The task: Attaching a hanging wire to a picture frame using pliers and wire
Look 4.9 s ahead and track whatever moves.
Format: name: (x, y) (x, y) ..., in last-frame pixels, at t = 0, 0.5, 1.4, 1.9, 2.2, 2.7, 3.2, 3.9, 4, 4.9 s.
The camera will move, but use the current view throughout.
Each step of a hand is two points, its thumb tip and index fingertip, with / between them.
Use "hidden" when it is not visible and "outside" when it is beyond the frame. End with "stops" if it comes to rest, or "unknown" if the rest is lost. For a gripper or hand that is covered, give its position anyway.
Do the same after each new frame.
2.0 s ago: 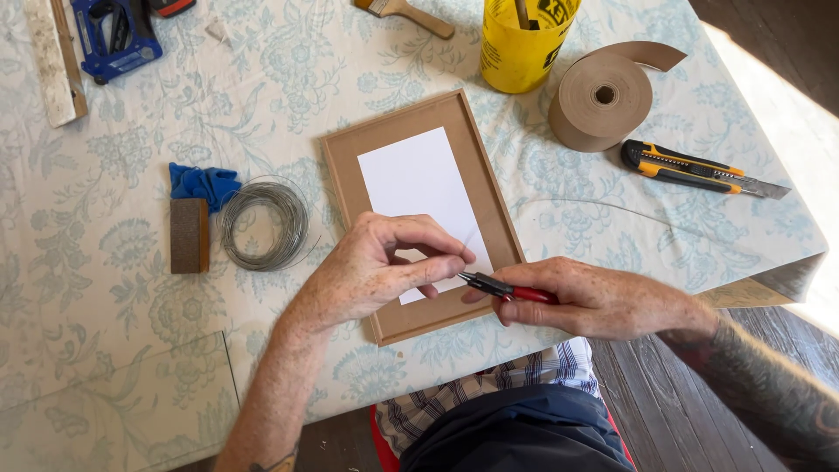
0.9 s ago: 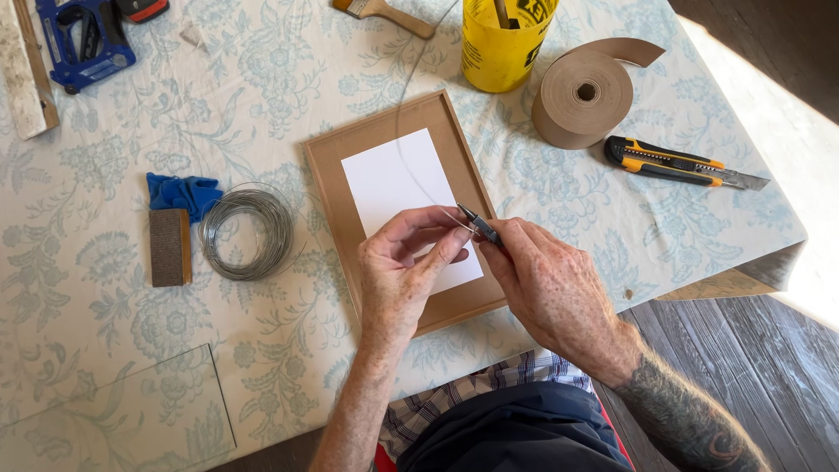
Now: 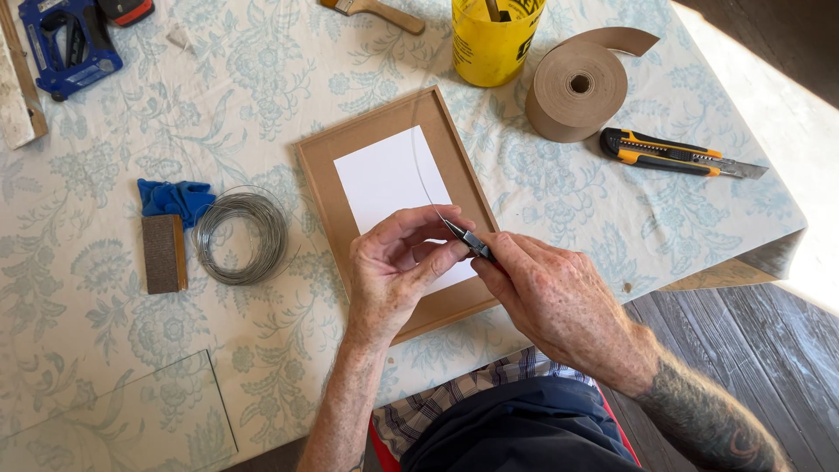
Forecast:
cut length of thin wire: (416, 151) (401, 185) (383, 169) (320, 215) (373, 200) (408, 176) (412, 196) (438, 226) (469, 233) (631, 243)
small red-handled pliers: (477, 245) (479, 263) (473, 238) (517, 225) (506, 247) (520, 235) (559, 274) (568, 253) stops
left hand: (467, 250)/(459, 209) (464, 267)/(418, 201) (463, 247)/(426, 197) (437, 232)/(445, 223) (448, 236)/(448, 225) (468, 262)/(467, 247) (492, 268)/(495, 256) (514, 270)/(510, 257) (516, 269)/(516, 262) (522, 268)/(521, 261)
right hand: (479, 265)/(483, 260) (474, 270)/(478, 266) (467, 245)/(490, 250) (509, 244)/(504, 266) (456, 255)/(463, 248) (485, 253)/(489, 256) (519, 275)/(521, 271) (529, 261)/(530, 262) (530, 259)/(526, 261) (528, 270)/(528, 269)

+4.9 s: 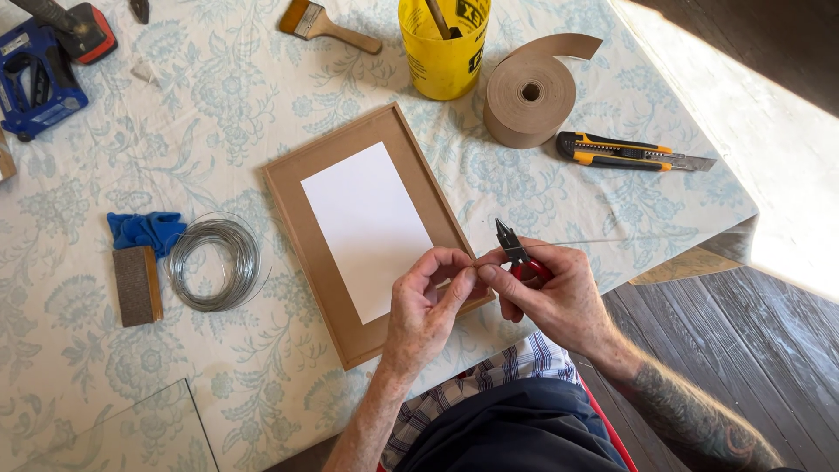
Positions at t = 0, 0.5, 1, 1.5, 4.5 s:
cut length of thin wire: (577, 241) (475, 214) (492, 225) (584, 146) hidden
large red and black pliers: (139, 9) (139, 9) (139, 9) (139, 9) (121, 90)
left hand: (479, 272)/(478, 266) (479, 275)/(485, 275) (505, 275)/(503, 268) (504, 279)/(516, 283) (229, 378)/(244, 377)
right hand: (483, 274)/(484, 273) (485, 267)/(490, 266) (500, 265)/(498, 272) (506, 274)/(506, 281) (165, 99)/(158, 80)

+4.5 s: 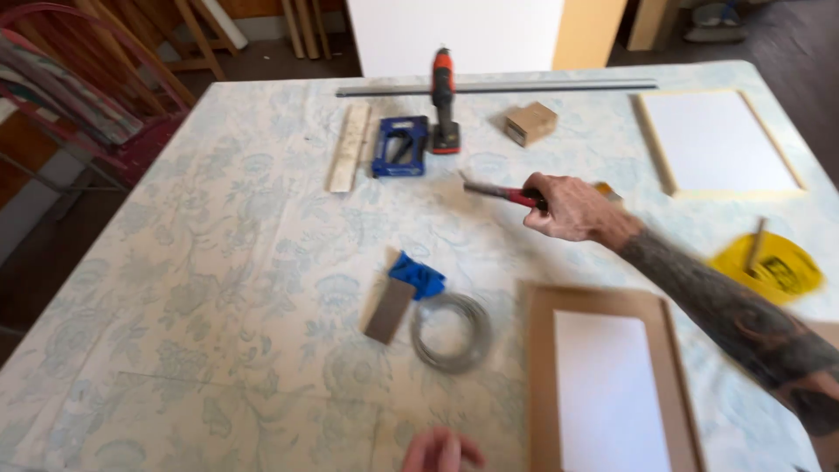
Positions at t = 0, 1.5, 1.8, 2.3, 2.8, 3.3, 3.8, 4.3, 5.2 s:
large red and black pliers: (511, 195) outside outside outside outside outside outside outside outside
left hand: (452, 435)/(459, 443) outside outside outside outside outside outside outside outside
right hand: (538, 215)/(530, 199) outside outside outside outside outside outside outside outside

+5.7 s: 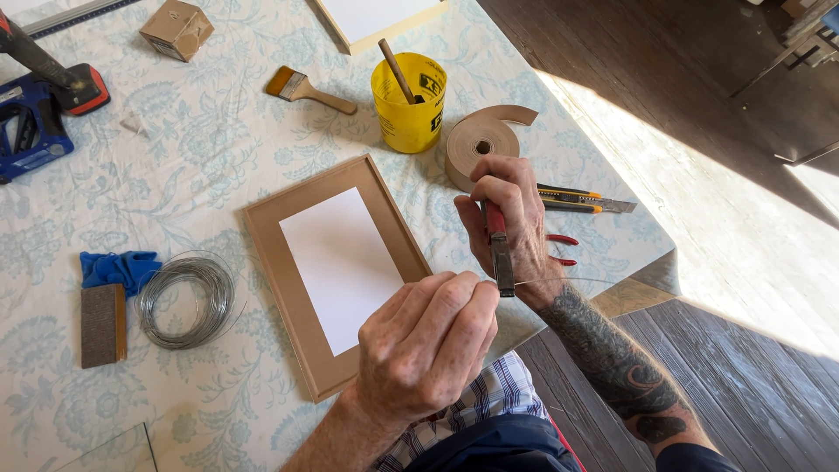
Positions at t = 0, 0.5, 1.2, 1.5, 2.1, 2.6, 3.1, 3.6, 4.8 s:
cut length of thin wire: (564, 279) (548, 289) (590, 302) (592, 308) (596, 318) (584, 324) (610, 333) (493, 267) (397, 323)
large red and black pliers: (498, 233) (492, 239) (492, 243) (487, 250) (504, 244) (500, 244) (502, 255) (540, 230) (550, 215)
left hand: (482, 297)/(489, 292) (481, 301)/(488, 292) (479, 301)/(493, 296) (483, 311)/(490, 304) (488, 320)/(488, 324) (485, 318)/(485, 328) (488, 328)/(486, 337) (398, 297)/(400, 290) (315, 368)/(312, 372)
right hand: (463, 195)/(475, 191) (455, 210)/(469, 194) (457, 209)/(467, 200) (452, 214)/(463, 212) (473, 203)/(483, 205) (468, 201)/(480, 197) (457, 195)/(484, 219) (529, 248)/(544, 236) (552, 226)/(545, 217)

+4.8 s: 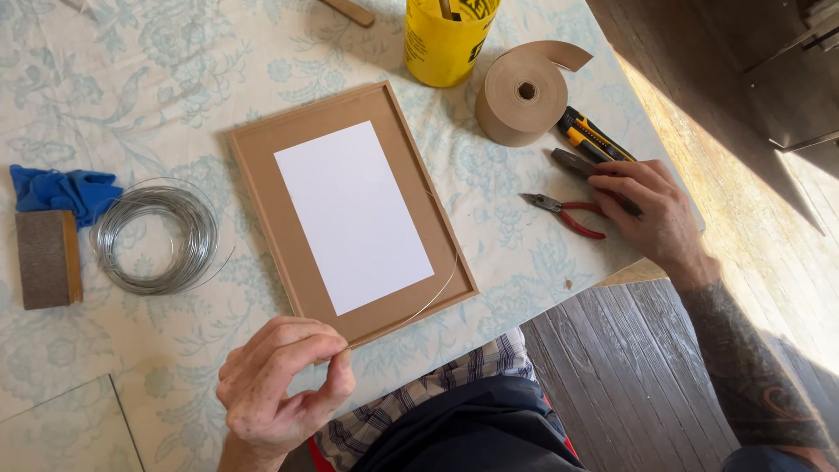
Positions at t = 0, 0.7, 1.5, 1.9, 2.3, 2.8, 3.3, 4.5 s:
cut length of thin wire: (439, 294) (324, 354) (372, 269) (370, 280) (377, 277) (386, 292) (396, 289) (401, 291)
left hand: (339, 339)/(335, 344) (285, 360)/(298, 359) (299, 356)/(283, 339) (296, 357)/(289, 342) (295, 353)/(288, 332) (314, 357)/(293, 331) (320, 356)/(299, 330) (324, 358)/(303, 331)
right hand: (595, 191)/(590, 180) (363, 353)/(338, 349) (327, 325)/(321, 322) (317, 327)/(321, 328) (318, 328)/(326, 328) (409, 299)/(381, 295) (459, 267)/(454, 261) (472, 259)/(479, 264)

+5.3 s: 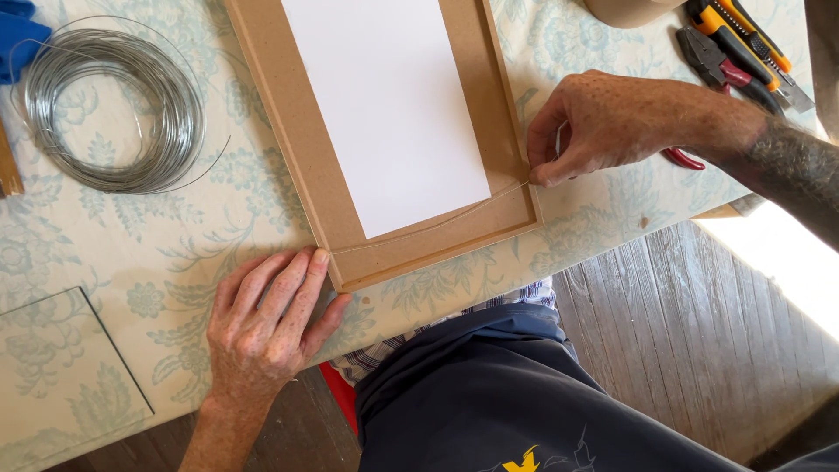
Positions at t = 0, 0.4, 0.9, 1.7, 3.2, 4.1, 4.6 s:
cut length of thin wire: (446, 220) (448, 221) (448, 223) (448, 223) (554, 207) (605, 136) (678, 167)
small red-handled pliers: (679, 156) (679, 156) (679, 156) (679, 156) (679, 156) (813, 91) (614, 242)
left hand: (348, 290)/(323, 256) (348, 290)/(323, 254) (349, 291)/(323, 256) (348, 292)/(322, 256) (537, 225)/(526, 167) (592, 255)/(619, 175) (637, 308)/(662, 192)
right hand: (542, 175)/(555, 189) (545, 174)/(554, 189) (542, 176)/(555, 187) (546, 173)/(561, 184) (591, 255)/(629, 213) (812, 147)/(751, 124) (605, 264)/(561, 221)

